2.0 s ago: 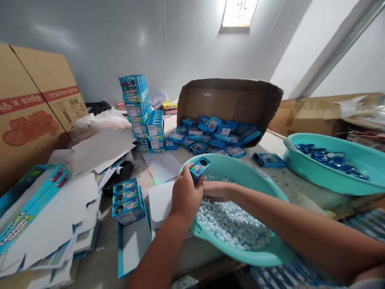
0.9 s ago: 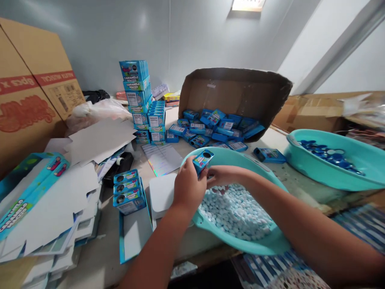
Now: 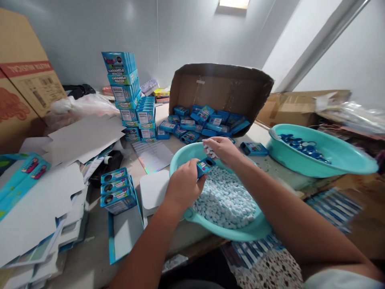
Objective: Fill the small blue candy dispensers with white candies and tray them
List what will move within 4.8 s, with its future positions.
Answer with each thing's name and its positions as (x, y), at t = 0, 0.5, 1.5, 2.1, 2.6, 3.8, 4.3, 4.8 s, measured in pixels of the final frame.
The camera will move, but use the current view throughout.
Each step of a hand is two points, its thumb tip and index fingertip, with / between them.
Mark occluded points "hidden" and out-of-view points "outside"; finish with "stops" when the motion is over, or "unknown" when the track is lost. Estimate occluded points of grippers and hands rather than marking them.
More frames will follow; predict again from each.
right hand: (198, 141)/(204, 147) (202, 135)/(205, 140) (201, 132)/(205, 138) (203, 130)/(206, 138) (202, 131)/(205, 139) (204, 136)/(206, 140) stops

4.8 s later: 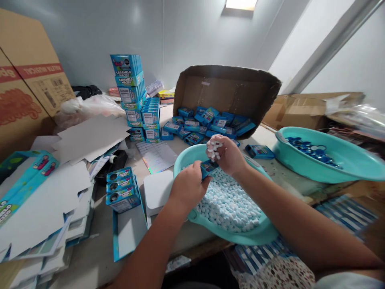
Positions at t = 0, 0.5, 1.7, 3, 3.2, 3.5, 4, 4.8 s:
small blue candy dispenser: (208, 169) (208, 168) (208, 167) (205, 164) (202, 163) (199, 162) (196, 159) (192, 160)
left hand: (207, 176)/(201, 165) (206, 175)/(200, 164) (207, 175)/(201, 164) (204, 172)/(198, 162) (201, 170)/(196, 159) (200, 167)/(193, 158) (198, 165)/(189, 155) (195, 154)/(188, 153)
right hand: (212, 138)/(214, 142) (212, 138)/(211, 141) (210, 139)/(209, 141) (215, 134)/(214, 125) (207, 138)/(207, 136) (197, 150)/(204, 154) (201, 147)/(202, 149) (204, 134)/(200, 145)

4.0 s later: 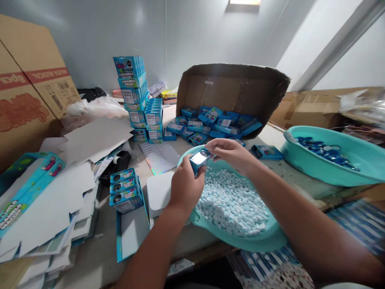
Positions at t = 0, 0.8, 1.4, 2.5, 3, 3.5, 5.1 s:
small blue candy dispenser: (199, 161) (195, 162) (190, 161) (188, 151) (155, 159) (160, 180) (164, 177)
small blue candy dispenser: (267, 153) (267, 153) (267, 153) (267, 153) (267, 153) (267, 153) (294, 225)
left hand: (201, 167)/(192, 156) (198, 156)/(191, 155) (192, 154)/(183, 156) (195, 157)/(182, 146) (162, 161)/(148, 150) (165, 184)/(158, 173) (261, 216)/(263, 211)
right hand: (204, 149)/(206, 151) (207, 136)/(203, 147) (198, 169)/(197, 164) unknown

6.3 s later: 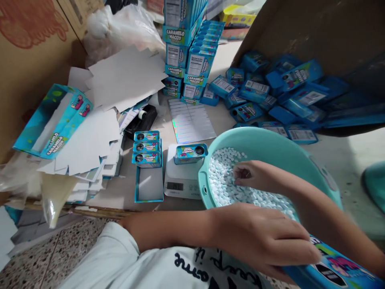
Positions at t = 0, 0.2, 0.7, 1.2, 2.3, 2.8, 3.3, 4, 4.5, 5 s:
small blue candy dispenser: (334, 267) (331, 262) (332, 265) (324, 273) (330, 261) (326, 259) (327, 260) (319, 252) (324, 254) (324, 225)
left hand: (307, 276)/(291, 248) (310, 279)/(290, 247) (308, 284)/(287, 248) outside/(280, 283) outside/(285, 259) outside/(287, 261) outside/(288, 262) outside/(298, 263) outside/(295, 252) (298, 234)/(290, 196)
right hand: (236, 182)/(238, 182) (239, 183)/(242, 181) (243, 181)/(245, 181) (218, 151)/(229, 147) (211, 157)/(202, 154) unknown

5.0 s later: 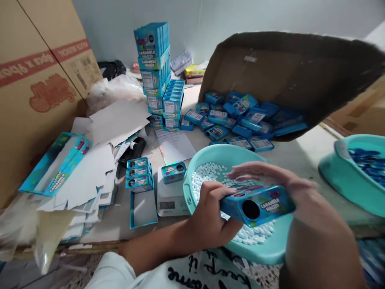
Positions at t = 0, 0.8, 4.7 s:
small blue candy dispenser: (174, 172) (177, 172) (138, 193)
small blue candy dispenser: (259, 205) (237, 171) (215, 165)
left hand: (243, 215)/(230, 187) (182, 176)/(183, 166) (209, 173)/(207, 162)
right hand: (293, 181)/(235, 173) (229, 172)/(236, 172) (214, 171)/(212, 173)

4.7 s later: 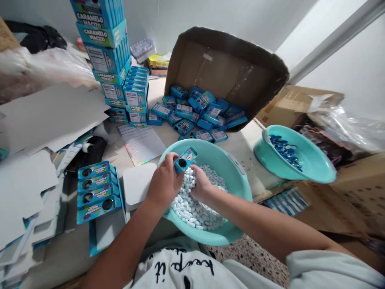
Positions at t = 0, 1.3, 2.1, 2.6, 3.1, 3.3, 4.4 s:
small blue candy dispenser: (185, 160) (195, 176) (195, 176) (194, 176) (191, 171) stops
handful of white candies: hidden (214, 161) (209, 163) (201, 171) hidden hidden hidden
left hand: (180, 168)/(178, 157) (186, 183)/(189, 170) (187, 182)/(189, 171) (187, 181)/(189, 172) (186, 177)/(187, 167) stops
right hand: (185, 165)/(183, 167) (222, 147)/(221, 155) (218, 149)/(216, 154) (225, 144)/(204, 159) (200, 163)/(197, 166) (198, 163)/(196, 170) (192, 171)/(190, 173)

